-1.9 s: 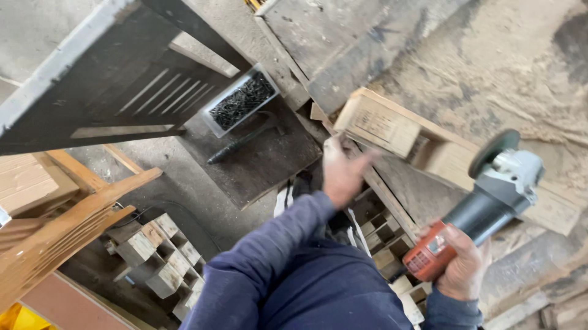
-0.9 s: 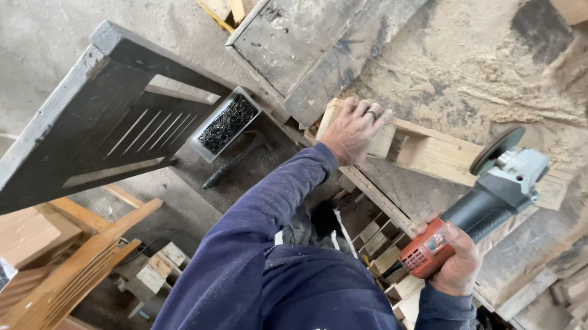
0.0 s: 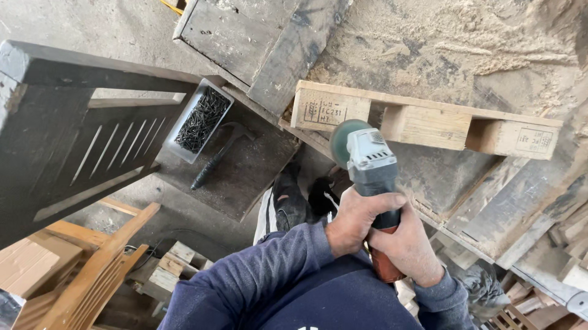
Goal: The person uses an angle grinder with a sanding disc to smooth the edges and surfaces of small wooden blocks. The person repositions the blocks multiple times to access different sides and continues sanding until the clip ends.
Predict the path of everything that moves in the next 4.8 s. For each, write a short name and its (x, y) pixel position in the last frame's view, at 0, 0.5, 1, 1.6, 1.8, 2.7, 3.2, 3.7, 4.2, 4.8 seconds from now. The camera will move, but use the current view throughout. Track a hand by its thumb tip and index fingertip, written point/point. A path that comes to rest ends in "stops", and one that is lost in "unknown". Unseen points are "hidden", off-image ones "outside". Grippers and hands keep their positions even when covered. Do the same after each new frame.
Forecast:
orange and grey angle grinder: (377, 188) (358, 166) (355, 174) (345, 155) (343, 170) (380, 139) (407, 138) (334, 126) (388, 141) (377, 151)
left hand: (397, 198)/(396, 188) (373, 175)/(378, 171) (373, 173)/(377, 167) (360, 164)/(366, 159) (359, 168)/(363, 161) (397, 143)/(399, 138) (425, 144)/(427, 142) (344, 124)/(355, 123) (404, 146)/(406, 142) (394, 156)/(397, 153)
right hand: (366, 230)/(380, 196) (355, 220)/(373, 158) (355, 217)/(375, 159) (346, 207)/(366, 151) (345, 215)/(361, 154) (381, 188)/(404, 131) (400, 186)/(428, 135) (340, 173)/(355, 108) (386, 190)/(408, 134) (377, 201)/(395, 141)

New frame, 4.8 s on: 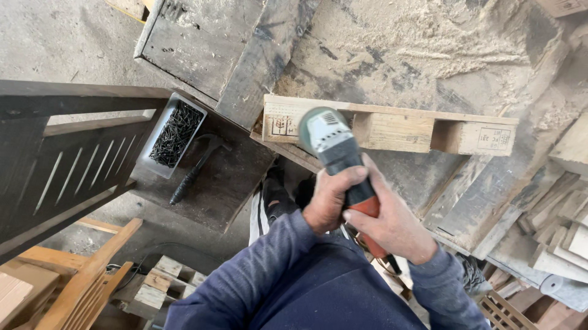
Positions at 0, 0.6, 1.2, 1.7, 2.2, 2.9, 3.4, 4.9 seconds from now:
orange and grey angle grinder: (345, 166) (336, 168) (335, 162) (310, 154) (309, 173) (311, 179) (317, 193) (352, 190)
left hand: (360, 172)/(365, 166) (349, 173)/(355, 166) (345, 167)/(351, 161) (327, 157)/(335, 152) (324, 173)/(331, 164) (324, 184)/(329, 176) (332, 199)/(336, 189) (369, 198)/(371, 187)
right hand: (348, 216)/(363, 155) (335, 219)/(352, 153) (332, 212)/(350, 147) (322, 205)/(338, 143) (318, 220)/(328, 156) (319, 231)/(331, 166) (326, 242)/(336, 179) (351, 237)/(373, 179)

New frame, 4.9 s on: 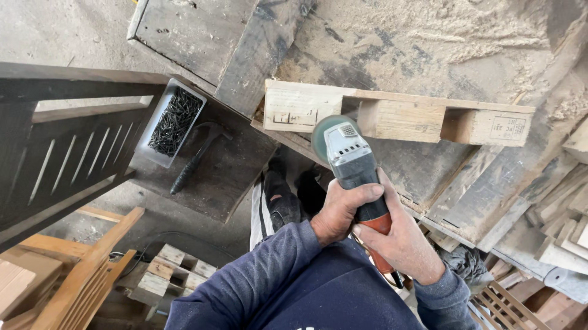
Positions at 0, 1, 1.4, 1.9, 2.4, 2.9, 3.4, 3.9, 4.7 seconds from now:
orange and grey angle grinder: (358, 180) (366, 159) (358, 173) (361, 155) (343, 173) (329, 170) (316, 173) (304, 167) (318, 180)
left hand: (376, 188)/(378, 177) (379, 164)/(382, 157) (373, 175)/(377, 167) (380, 170)/(381, 163) (360, 177)/(363, 168) (343, 174)/(347, 166) (333, 176)/(338, 166) (321, 177)/(326, 169) (334, 180)/(336, 169)
right hand: (356, 228)/(381, 168) (359, 207)/(389, 146) (356, 218)/(376, 157) (361, 212)/(378, 159) (346, 221)/(364, 159) (332, 219)/(347, 155) (323, 221)/(336, 156) (316, 223)/(328, 165) (323, 222)/(333, 168)

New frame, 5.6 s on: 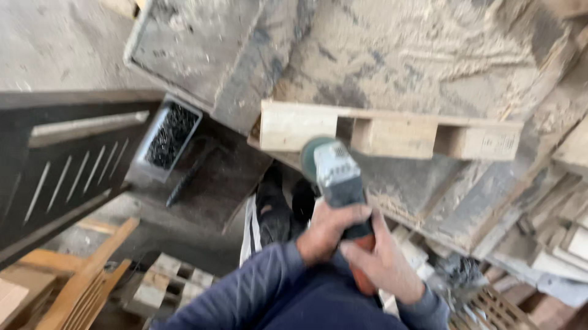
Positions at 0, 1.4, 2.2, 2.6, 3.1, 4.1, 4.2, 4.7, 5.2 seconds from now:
orange and grey angle grinder: (346, 200) (382, 196) (320, 186) (329, 174) (379, 166) (479, 178) (488, 177) (421, 176) (485, 179)
left hand: (366, 217)/(367, 208) (396, 202)/(395, 192) (337, 192)/(344, 181) (346, 179)/(351, 168) (393, 170)/(394, 161) (501, 187)/(494, 183) (506, 185)/(500, 182) (443, 182)/(436, 177) (504, 187)/(496, 183)
right hand: (346, 253)/(356, 213) (386, 245)/(393, 185) (338, 234)/(340, 166) (345, 224)/(348, 156) (387, 213)/(399, 148) (475, 217)/(487, 181) (479, 216)/(491, 182) (429, 223)/(446, 165) (479, 218)/(502, 173)

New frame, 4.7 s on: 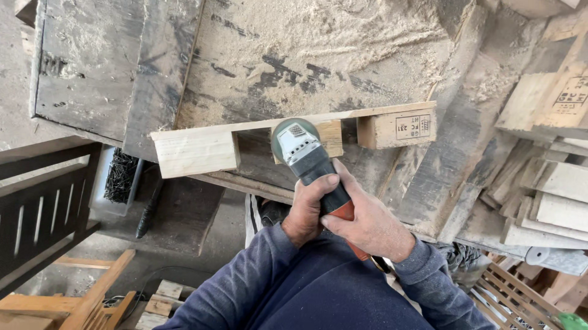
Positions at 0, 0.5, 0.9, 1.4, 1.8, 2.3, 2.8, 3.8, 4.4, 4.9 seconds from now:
orange and grey angle grinder: (318, 173) (393, 163) (368, 188) (347, 186) (334, 190) (314, 178) (299, 177) (319, 212) (317, 195) (336, 210)
left hand: (335, 177)/(341, 170) (407, 169)/(409, 164) (387, 192)/(387, 184) (364, 192)/(365, 184) (349, 195)/(353, 187) (327, 192)/(333, 185) (314, 187)/(321, 180) (334, 215)/(337, 202) (331, 200)/(336, 189) (351, 218)/(352, 206)
right hand: (328, 221)/(343, 157) (387, 206)/(411, 154) (369, 230)/(385, 172) (342, 227)/(361, 175) (327, 230)/(351, 178) (311, 229)/(334, 176) (301, 227)/(319, 169) (317, 255)/(335, 191) (323, 240)/(335, 178) (341, 254)/(352, 193)

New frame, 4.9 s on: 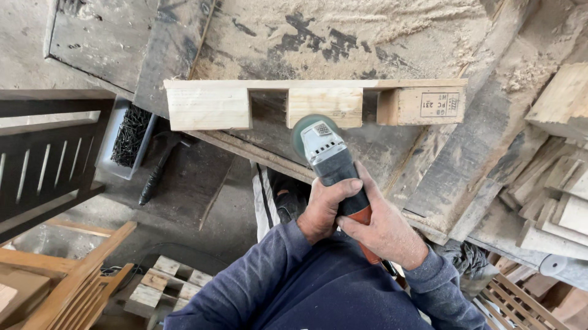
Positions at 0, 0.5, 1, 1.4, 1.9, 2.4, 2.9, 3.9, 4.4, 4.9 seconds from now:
orange and grey angle grinder: (339, 177) (369, 176) (388, 169) (309, 159) (356, 162) (372, 158) (313, 144) (328, 136) (384, 133) (384, 124)
left hand: (354, 185)/(356, 174) (388, 184)/(388, 173) (403, 180)/(404, 172) (329, 165)/(333, 159) (376, 170)/(376, 163) (389, 168)/(389, 163) (333, 149)/(338, 143) (348, 142)/(352, 139) (404, 141)/(402, 138) (406, 132)/(404, 130)
right hand: (341, 224)/(358, 161) (366, 219)/(388, 166) (376, 215)/(406, 161) (312, 208)/(333, 144) (349, 210)/(381, 151) (359, 202)/(393, 151) (317, 193)/(339, 130) (329, 184)/(354, 123) (376, 177)/(410, 125) (377, 168)/(405, 120)

